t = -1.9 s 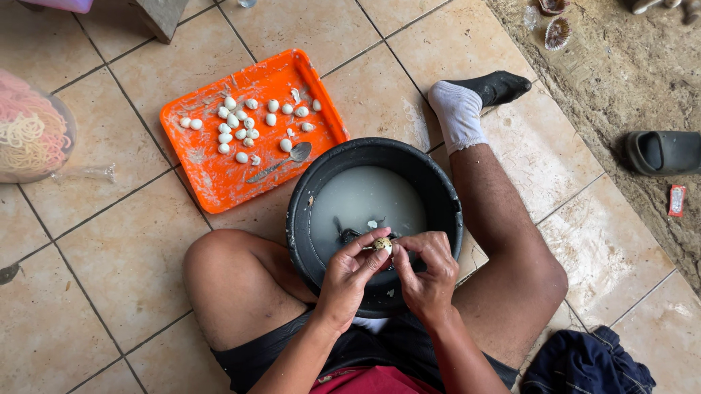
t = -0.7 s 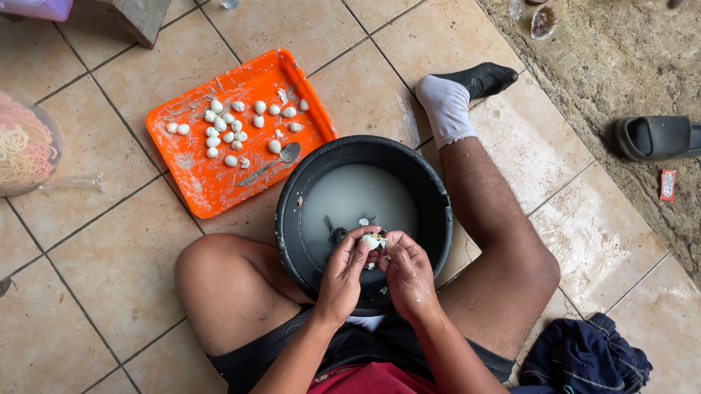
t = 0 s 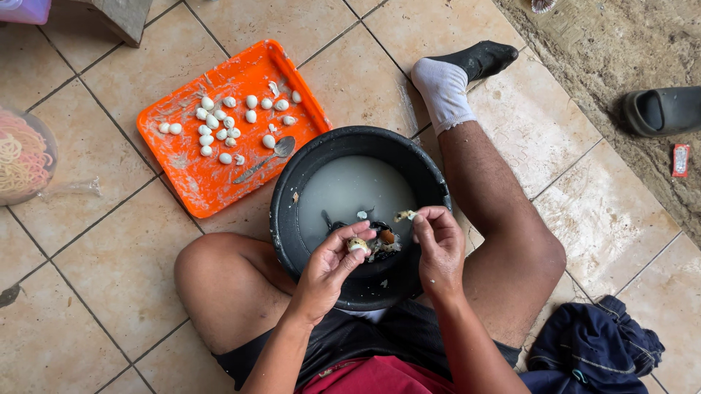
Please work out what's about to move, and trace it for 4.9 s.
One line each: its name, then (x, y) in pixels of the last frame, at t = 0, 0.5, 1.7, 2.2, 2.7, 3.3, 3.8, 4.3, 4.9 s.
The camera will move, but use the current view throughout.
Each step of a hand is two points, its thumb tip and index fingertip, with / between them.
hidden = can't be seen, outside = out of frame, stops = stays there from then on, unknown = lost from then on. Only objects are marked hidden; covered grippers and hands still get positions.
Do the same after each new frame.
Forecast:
small quail egg: (358, 247) (367, 242) (365, 243) (392, 242) (297, 146) (272, 134) stops
left hand: (361, 249)/(368, 226) (371, 244)/(381, 222) (357, 239)/(371, 227) (377, 260)/(368, 225) (355, 254)/(353, 245) (364, 258)/(359, 249) (365, 261)/(360, 257) (359, 264)/(354, 264) (322, 283)/(322, 280)
right hand: (410, 220)/(410, 220) (380, 243)/(382, 233) (403, 230)/(397, 234) (399, 226)/(379, 223) (348, 170)/(335, 151) (381, 180)/(385, 181) (352, 199)/(349, 210) (339, 193)/(350, 205) (359, 238)/(367, 241)

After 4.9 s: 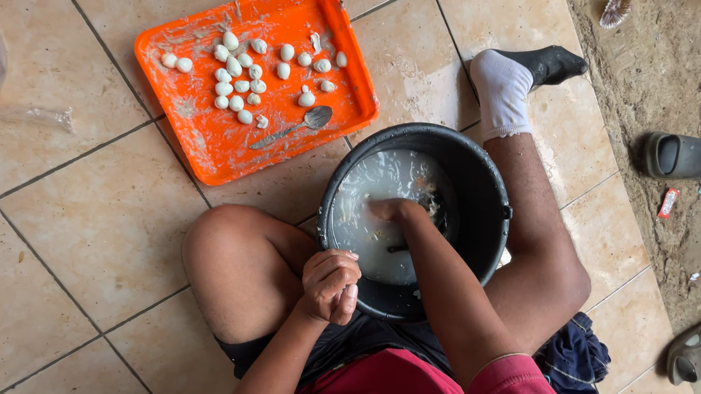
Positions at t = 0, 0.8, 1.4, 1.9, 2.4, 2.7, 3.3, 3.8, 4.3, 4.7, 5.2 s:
handful of broken eggshells: hidden hidden hidden hidden hidden hidden (378, 256) (396, 246) (395, 221) (394, 198) (393, 164)
left hand: (353, 284)/(351, 280) (354, 269)/(352, 268) (357, 261)/(353, 262) (367, 250)/(363, 241) (363, 244)/(357, 227) (359, 259)/(350, 241) (361, 259)/(351, 231) (376, 191)/(360, 164) (364, 160)/(362, 165) (357, 153)/(366, 152) (367, 140)/(381, 127)
right hand: (363, 222)/(368, 225) (349, 208)/(349, 200) (408, 189)/(409, 159) (411, 215)/(413, 218) (400, 231)/(403, 233) (396, 238)/(399, 241) (395, 236)/(393, 244) (400, 214)/(412, 206) (398, 164)/(388, 170) (406, 153)/(383, 154) (406, 141)/(391, 138)

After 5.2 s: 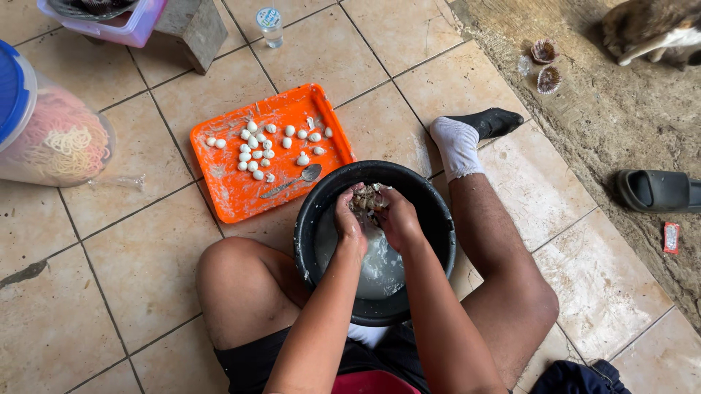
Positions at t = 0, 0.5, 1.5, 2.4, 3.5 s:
metal spoon: (296, 180) (296, 180) (296, 180) (296, 180) (374, 133)
left hand: (349, 186)/(361, 177) (377, 250)/(358, 209) (290, 283)/(290, 241) (212, 304)/(185, 291) (223, 313)/(191, 303)
right hand: (381, 186)/(371, 185) (389, 217)/(379, 202) (386, 250)/(382, 237) (355, 159)/(358, 149) (417, 133)/(428, 140)

